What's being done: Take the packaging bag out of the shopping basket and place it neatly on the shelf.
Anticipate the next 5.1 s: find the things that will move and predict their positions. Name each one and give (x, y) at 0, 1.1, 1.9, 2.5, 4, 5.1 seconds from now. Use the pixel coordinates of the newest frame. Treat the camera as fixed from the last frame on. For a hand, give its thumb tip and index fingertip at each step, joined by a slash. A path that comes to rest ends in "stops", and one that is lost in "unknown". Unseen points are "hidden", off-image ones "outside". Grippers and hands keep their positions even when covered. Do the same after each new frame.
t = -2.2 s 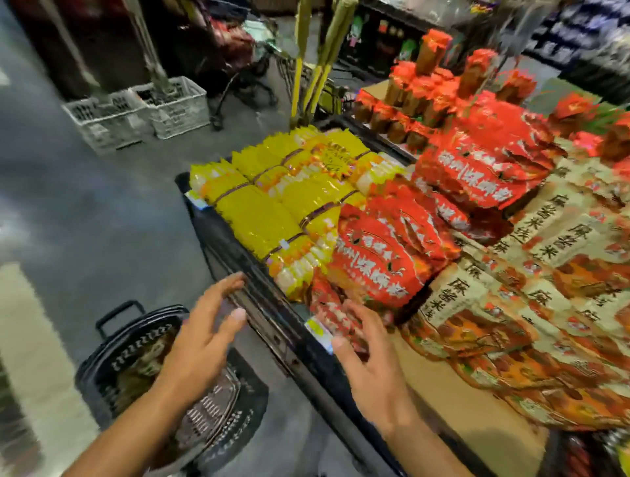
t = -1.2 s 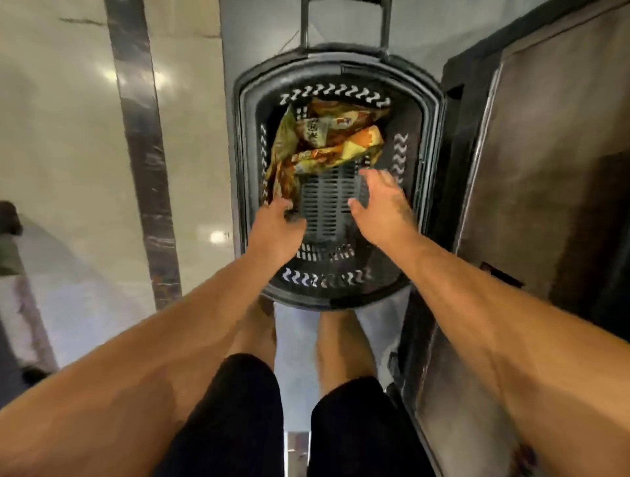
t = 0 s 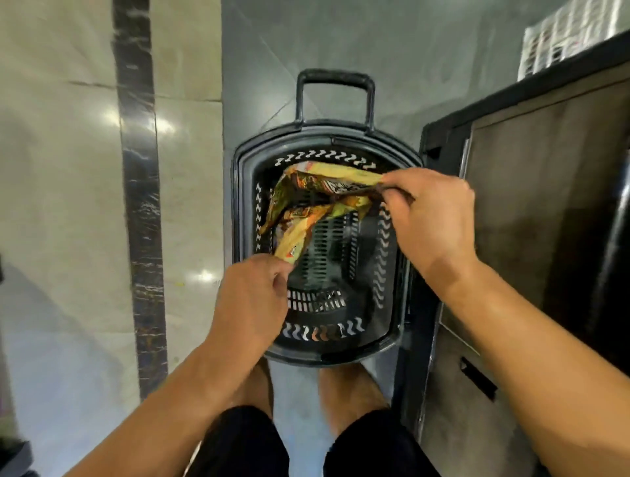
beige and orange rice noodle bag: (298, 229) hidden hidden outside outside outside
beige and orange rice noodle bag: (332, 181) hidden hidden hidden outside outside

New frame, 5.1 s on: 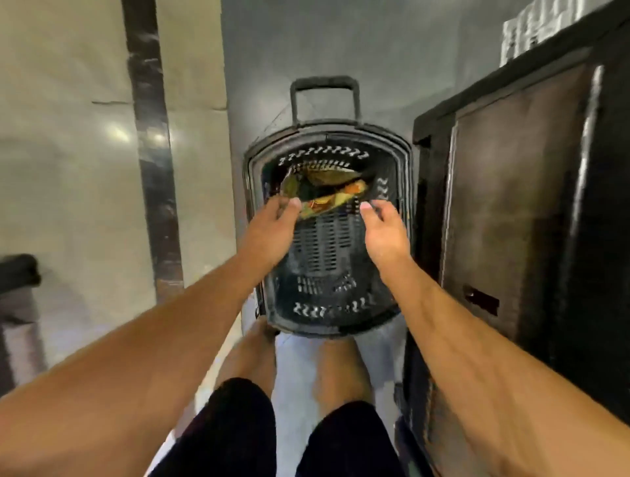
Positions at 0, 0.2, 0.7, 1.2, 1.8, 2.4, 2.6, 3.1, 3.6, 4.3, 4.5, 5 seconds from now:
beige and orange rice noodle bag: (289, 184) (289, 184) (302, 189) (323, 186) hidden hidden hidden hidden hidden outside outside outside
beige and orange rice noodle bag: (332, 175) (332, 175) (326, 179) (376, 188) hidden hidden hidden hidden outside outside outside outside
right hand: (363, 206)/(366, 208) (351, 178)/(351, 188) (347, 176)/(341, 179) (397, 188)/(387, 203) unknown

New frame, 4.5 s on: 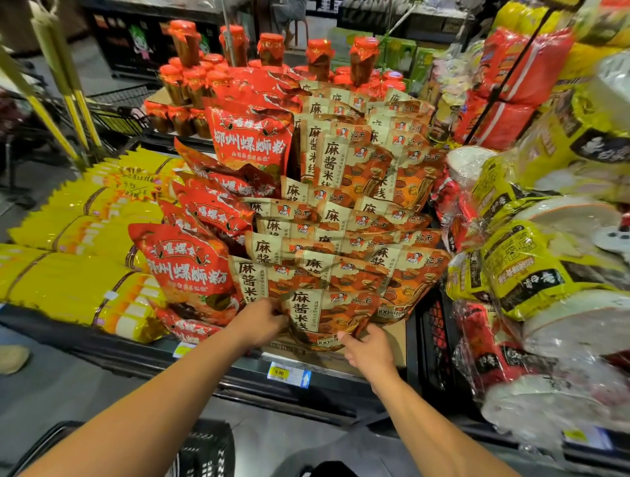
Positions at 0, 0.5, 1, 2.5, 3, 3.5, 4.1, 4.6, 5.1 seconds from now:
beige and orange rice noodle bag: hidden hidden hidden outside outside (23, 443) (329, 329) (394, 324) (380, 335)
left hand: (285, 317)/(288, 321) (271, 318)/(273, 310) outside outside outside outside (256, 338)/(256, 341) (355, 326)/(358, 336) (348, 338)/(350, 340)
right hand: (339, 333)/(346, 331) (344, 350)/(350, 352) (119, 426)/(134, 382) outside outside unknown

